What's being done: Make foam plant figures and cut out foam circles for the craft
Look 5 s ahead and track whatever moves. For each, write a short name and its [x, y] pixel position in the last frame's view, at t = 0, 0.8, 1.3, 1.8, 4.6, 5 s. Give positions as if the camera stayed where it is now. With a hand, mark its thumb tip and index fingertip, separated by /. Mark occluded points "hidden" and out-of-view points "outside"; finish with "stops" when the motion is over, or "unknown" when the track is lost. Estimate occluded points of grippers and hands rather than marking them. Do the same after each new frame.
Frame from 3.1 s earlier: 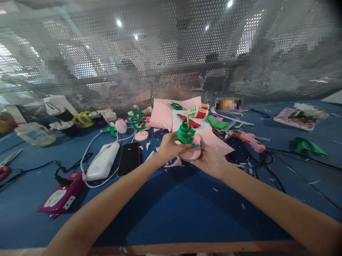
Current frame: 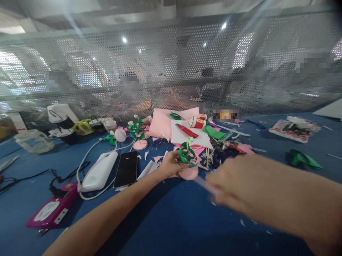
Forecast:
green foam plant figure with round pink base: [187, 158] [188, 157] [186, 151] [179, 148] stops
small pink foam sheet: [206, 186] [233, 210] [230, 183] [228, 161] [199, 198] [206, 161]
left hand: [192, 165]/[190, 158] [194, 166]/[190, 159] [191, 158]/[188, 153] [184, 154]/[181, 148] [182, 156]/[180, 152] [181, 156]/[180, 152]
right hand: [216, 188]/[226, 189] [223, 184]/[229, 191] unknown

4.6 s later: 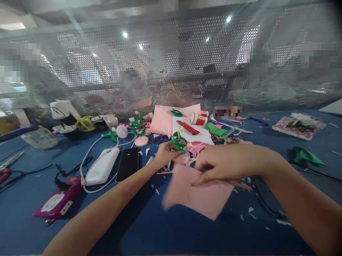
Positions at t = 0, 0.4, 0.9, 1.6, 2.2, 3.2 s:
small pink foam sheet: [198, 192] [205, 157] [217, 230] [172, 239] [211, 143] [207, 152]
right hand: [199, 168]/[214, 170] [205, 154]/[217, 162] [207, 207]/[219, 221] [184, 249]/outside [214, 148]/[214, 151] [211, 149]/[221, 156]

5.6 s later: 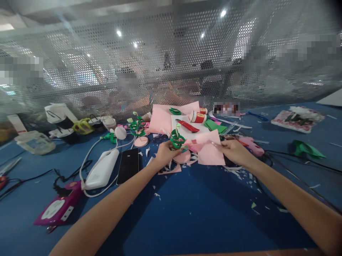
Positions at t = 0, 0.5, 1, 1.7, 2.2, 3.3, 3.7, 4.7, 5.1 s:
small pink foam sheet: [209, 148] [208, 147] [206, 148] hidden hidden [207, 157] stops
left hand: [183, 150]/[180, 143] [183, 150]/[180, 144] [183, 150]/[180, 145] [183, 150]/[180, 147] [184, 151]/[180, 146] [182, 152]/[180, 147] [177, 148]/[176, 144] [180, 153]/[177, 151] [180, 154]/[178, 150]

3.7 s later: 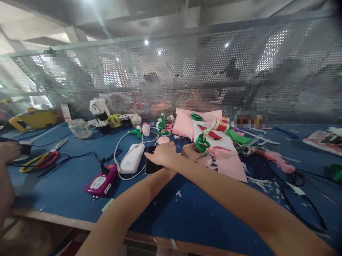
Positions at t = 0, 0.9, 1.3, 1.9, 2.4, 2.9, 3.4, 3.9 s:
green foam plant figure with round pink base: [203, 147] [203, 147] [204, 147] [203, 144] [204, 146] [206, 144] [200, 133] [183, 125]
left hand: [203, 148]/[201, 145] [206, 154]/[203, 151] [206, 154]/[204, 151] [204, 154]/[202, 151] [209, 153]/[206, 148] [209, 152]/[207, 146] [205, 142]/[202, 138] [186, 134]/[184, 129]
right hand: [148, 155]/[160, 154] [143, 154]/[162, 151] [145, 159]/[160, 154] [203, 150]/[207, 162] [238, 150]/[242, 153] [226, 161]/[242, 150] stops

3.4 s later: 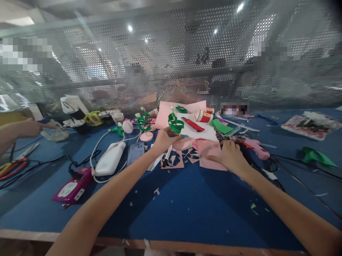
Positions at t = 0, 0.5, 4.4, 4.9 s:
green foam plant figure with round pink base: [177, 128] [160, 120] hidden [159, 131]
left hand: [182, 137]/[180, 133] [163, 130]/[161, 125] unknown

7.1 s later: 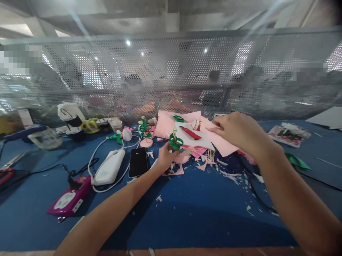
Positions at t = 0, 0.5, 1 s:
small pink foam sheet: [220, 139] [211, 145] [201, 183]
right hand: [207, 131]/[222, 134] [207, 141]/[217, 139] [200, 169]/[208, 167]

